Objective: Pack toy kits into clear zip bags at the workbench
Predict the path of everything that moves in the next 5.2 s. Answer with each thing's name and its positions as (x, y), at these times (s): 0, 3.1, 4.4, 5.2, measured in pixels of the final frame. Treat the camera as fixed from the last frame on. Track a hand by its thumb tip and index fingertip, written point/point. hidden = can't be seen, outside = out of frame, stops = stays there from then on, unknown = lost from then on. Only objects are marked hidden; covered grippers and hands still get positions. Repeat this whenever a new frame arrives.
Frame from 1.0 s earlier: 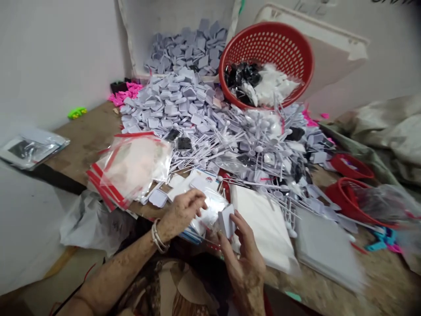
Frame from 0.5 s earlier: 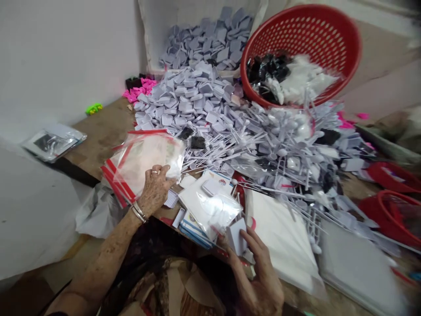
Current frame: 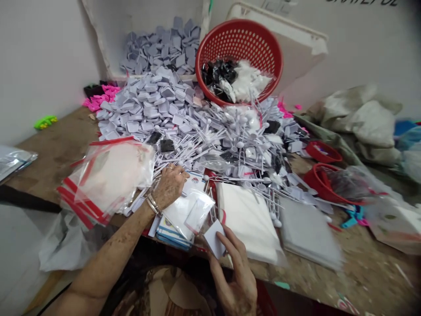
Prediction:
grey square toy tray: (215, 239) (214, 238) (247, 245) (246, 255)
left hand: (185, 179)/(189, 178) (188, 119)/(188, 116) (245, 228)/(239, 217) (246, 240)/(242, 230)
right hand: (215, 253)/(218, 234) (217, 244)/(217, 233) (252, 262)/(252, 247) (246, 268)/(252, 257)

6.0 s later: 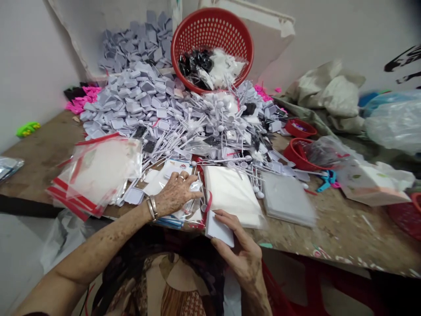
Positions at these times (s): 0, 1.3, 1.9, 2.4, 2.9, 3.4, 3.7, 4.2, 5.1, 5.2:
clear zip bag with printed card: (178, 186) (173, 192) (170, 191) (172, 190) (173, 191) (176, 192) (175, 185) (169, 183) (171, 187) (169, 188)
grey square toy tray: (220, 228) (185, 192) (186, 187) stops
grey round-tipped toy tongs: hidden hidden hidden hidden hidden (203, 197) (203, 197) (222, 194) (236, 201) (231, 207)
left hand: (192, 204)/(202, 196) (180, 179)/(184, 166) (179, 191)/(185, 171) (180, 189)/(186, 172) (179, 189)/(187, 172) (177, 187)/(186, 174) (189, 199)/(198, 184) (209, 192)/(214, 182) (205, 211)/(215, 204) (202, 212)/(204, 200)
right hand: (216, 235)/(216, 218) (178, 194)/(198, 176) (180, 190)/(197, 174) (189, 193)/(196, 182) (191, 192)/(195, 181) (234, 178)/(226, 172) (243, 160)/(238, 159) (243, 195)/(232, 193) (233, 232)/(232, 222) (244, 238)/(242, 224)

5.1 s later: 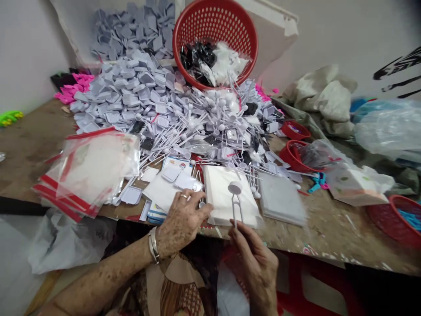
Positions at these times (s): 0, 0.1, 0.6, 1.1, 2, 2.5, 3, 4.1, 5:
clear zip bag with printed card: (171, 187) (169, 188) (172, 189) (174, 188) (177, 194) (179, 194) (178, 194) (174, 188) (178, 188)
grey round-tipped toy tongs: (236, 202) (230, 208) (220, 216) (197, 202) (176, 189) stops
thin grey toy utensil: hidden hidden hidden hidden hidden hidden (199, 147) (229, 169) (212, 207)
left hand: (207, 213)/(216, 205) (202, 213)/(205, 200) (195, 204)/(197, 203) (196, 204)/(200, 201) (172, 188)/(172, 179) (172, 188)/(172, 180) (172, 187)/(173, 179) (184, 200)/(199, 192) (196, 198)/(201, 199)
right hand: (233, 233)/(232, 222) (243, 239)/(242, 225) (246, 243)/(246, 228) (202, 212)/(198, 197) (215, 165)/(205, 158) (208, 158)/(199, 156) (198, 146)/(200, 151) (236, 172)/(234, 174) (224, 213)/(222, 219)

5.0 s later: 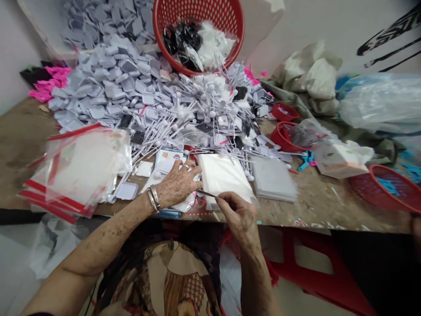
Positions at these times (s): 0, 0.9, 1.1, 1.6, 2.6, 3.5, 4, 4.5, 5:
thin grey toy utensil: (208, 194) (184, 182) (182, 182) hidden hidden hidden hidden hidden hidden
small packet of black pieces: (137, 137) (137, 137) (137, 137) (137, 137) (151, 129) (190, 204) (174, 208) (193, 212) (202, 217)
small packet of white pieces: (144, 169) (144, 169) (144, 169) (144, 169) (144, 169) (145, 167) (159, 180) (180, 200) (187, 200)
left hand: (192, 187)/(196, 188) (175, 181)/(179, 168) (175, 180)/(179, 169) (187, 192)/(187, 175) (185, 191)/(186, 175) (145, 168)/(146, 171) (165, 194)/(171, 190) (180, 194)/(179, 193) (196, 209)/(188, 198)
right hand: (219, 198)/(218, 204) (192, 187)/(189, 190) (193, 193)/(185, 188) (184, 145)/(178, 146) (152, 124)/(151, 124) (191, 197)/(192, 194) (181, 196)/(184, 200) (194, 201)/(196, 202) (201, 203)/(201, 208)

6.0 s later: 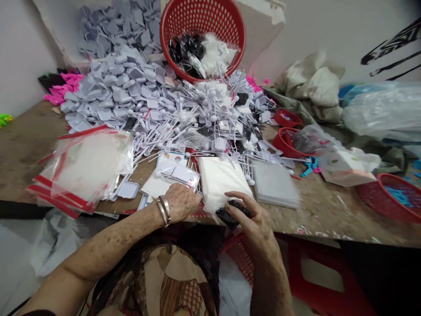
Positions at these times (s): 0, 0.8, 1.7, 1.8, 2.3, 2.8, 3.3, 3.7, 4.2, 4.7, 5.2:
clear zip bag with printed card: (171, 178) hidden (166, 174) (167, 174) (171, 175) (174, 186) (169, 181) (169, 185) (168, 188) (169, 186) (171, 179)
small packet of black pieces: (232, 213) (226, 210) (221, 206) (221, 208) (222, 207) (228, 214) (204, 209) (204, 216) (225, 213) (214, 198) (202, 195)
small packet of white pieces: (214, 204) (208, 204) (204, 197) (204, 196) (206, 199) (209, 208) (186, 203) (184, 212) (205, 203) (197, 192) (183, 191)
right hand: (226, 205)/(223, 197) (221, 200)/(216, 194) (218, 198)/(213, 188) (218, 199)/(213, 188) (219, 200)/(213, 189) (222, 206)/(213, 190) (199, 203)/(194, 187) (198, 211)/(190, 189) (218, 203)/(216, 190) (209, 190)/(207, 182) (197, 189)/(195, 177)

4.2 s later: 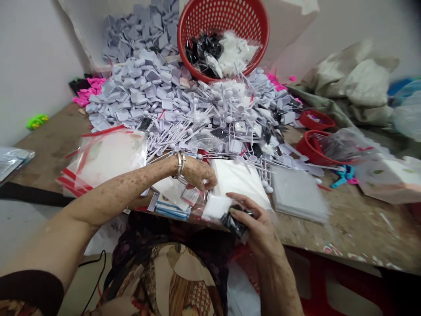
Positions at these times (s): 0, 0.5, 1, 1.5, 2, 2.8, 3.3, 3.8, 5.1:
clear zip bag with printed card: (179, 189) (180, 187) (182, 180) (184, 180) (184, 182) (186, 183) (184, 184) (184, 183) (181, 178)
small packet of black pieces: (237, 220) (226, 203) (213, 199) (208, 202) (200, 203) (213, 204) (198, 197) (191, 196) hidden
small packet of white pieces: (216, 207) (208, 196) (194, 194) (186, 189) (183, 187) (192, 200) (182, 194) hidden hidden
left hand: (200, 189)/(200, 192) (204, 188)/(204, 191) (211, 188)/(211, 191) (173, 179)/(176, 170) (186, 189)/(179, 171) (189, 190)/(195, 179) (178, 185)/(181, 174) (178, 184)/(179, 172) (195, 189)/(196, 169)
right hand: (230, 209)/(228, 194) (221, 195)/(219, 186) (208, 192)/(206, 180) (207, 198)/(205, 191) (197, 202)/(189, 189) (215, 202)/(213, 196) (205, 197)/(209, 192) (201, 194)/(204, 197) (219, 183)/(217, 185)

